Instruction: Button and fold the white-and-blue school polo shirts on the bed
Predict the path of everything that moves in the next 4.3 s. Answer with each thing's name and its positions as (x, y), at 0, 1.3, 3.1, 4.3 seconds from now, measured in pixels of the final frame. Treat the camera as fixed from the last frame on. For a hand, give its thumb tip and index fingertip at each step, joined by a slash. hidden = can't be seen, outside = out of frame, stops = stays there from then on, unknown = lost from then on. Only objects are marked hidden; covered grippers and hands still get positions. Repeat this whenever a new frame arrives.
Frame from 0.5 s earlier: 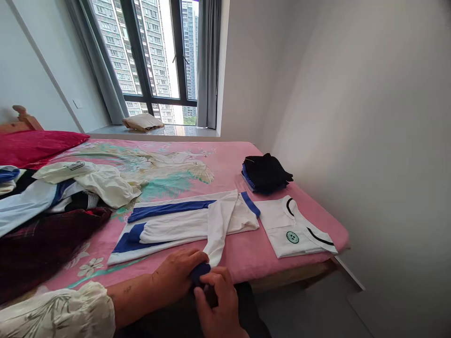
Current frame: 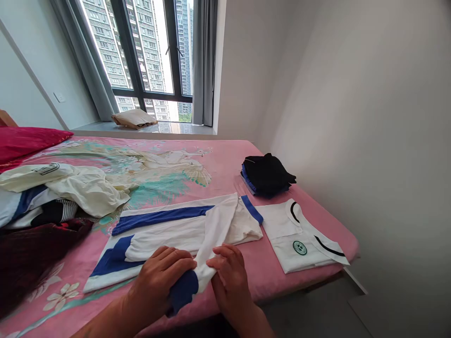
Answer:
left hand: (185, 274)/(196, 266) (178, 262)/(184, 258) (134, 226)/(130, 221) (122, 243)/(117, 241)
right hand: (221, 270)/(212, 263) (220, 271)/(217, 273) (205, 223)/(201, 218) (204, 226)/(202, 218)

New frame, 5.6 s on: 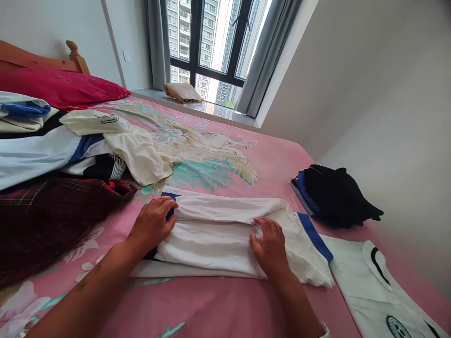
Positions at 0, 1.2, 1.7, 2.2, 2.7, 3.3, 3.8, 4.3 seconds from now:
left hand: (173, 214)/(175, 207) (174, 221)/(182, 223) (176, 218)/(182, 221) (185, 216)/(189, 207) (217, 228)/(223, 219) (253, 223)/(263, 221) (253, 232)/(266, 229) (246, 227)/(259, 218)
right hand: (256, 233)/(255, 221) (256, 230)/(249, 224) (256, 229)/(249, 222) (249, 222)/(242, 218) (280, 198)/(275, 194) (277, 197)/(275, 201) (279, 204)/(277, 207) (280, 208)/(279, 210)

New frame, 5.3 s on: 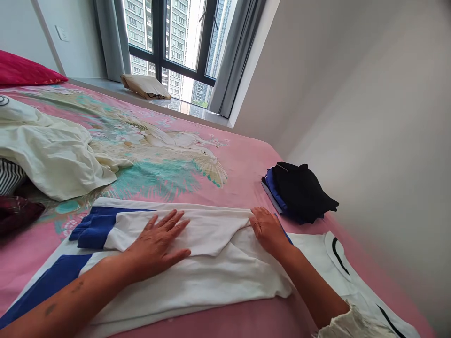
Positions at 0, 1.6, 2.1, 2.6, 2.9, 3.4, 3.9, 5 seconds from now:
white long-sleeved polo shirt with blue collar and cuffs: (187, 255) (189, 265) (199, 260) (190, 261) (198, 261) (188, 254) (178, 254) (180, 255)
left hand: (187, 251)/(191, 222) (56, 275)/(54, 267) (92, 236)/(88, 231) (96, 234)/(110, 221) (126, 258)/(129, 226) (122, 251)/(128, 221) (194, 272)/(207, 243) (200, 273)/(207, 241)

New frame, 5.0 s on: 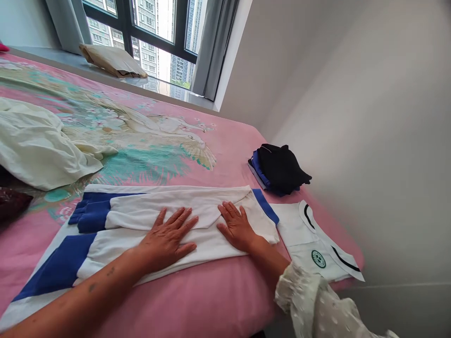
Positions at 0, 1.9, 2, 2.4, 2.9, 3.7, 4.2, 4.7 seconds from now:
white long-sleeved polo shirt with blue collar and cuffs: (176, 230) (169, 236) (168, 236) (169, 236) (170, 235) (174, 231) stops
left hand: (195, 241)/(199, 216) (215, 275)/(225, 241) (215, 276)/(224, 241) (211, 275)/(217, 240) (213, 263)/(215, 235) (204, 219)/(204, 216) (209, 210)/(206, 211) (207, 218)/(201, 213)

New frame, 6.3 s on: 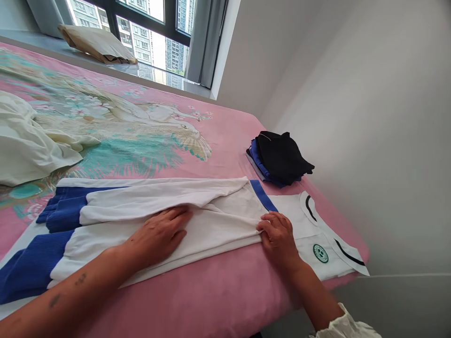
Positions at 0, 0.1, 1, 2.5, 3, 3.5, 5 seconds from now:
white long-sleeved polo shirt with blue collar and cuffs: (161, 229) (160, 227) (167, 226) (173, 224) (170, 230) (163, 232) (161, 231)
left hand: (185, 227)/(197, 216) (190, 220)/(205, 213) (210, 205)/(217, 206) (113, 297)/(127, 253) (58, 262)/(78, 238) (94, 213)/(104, 209) (75, 193)/(76, 182)
right hand: (267, 229)/(257, 229) (268, 231)/(258, 230) (244, 218)/(238, 213) (226, 262)/(229, 229) (237, 238)/(234, 224) (199, 189)/(198, 181) (206, 201)/(204, 202)

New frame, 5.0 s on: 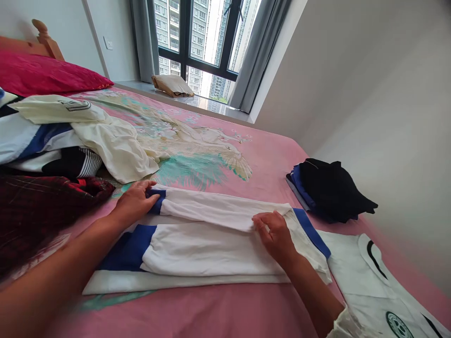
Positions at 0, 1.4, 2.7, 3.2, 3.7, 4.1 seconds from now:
left hand: (160, 193)/(160, 185) (252, 221)/(250, 224) (248, 237)/(249, 218) (212, 214)/(208, 197) (185, 186)/(177, 186) (183, 187)/(174, 182)
right hand: (256, 219)/(253, 220) (282, 215)/(273, 211) (271, 210)/(275, 201) (253, 207)/(252, 198) (267, 195)/(268, 202) (262, 194)/(264, 199)

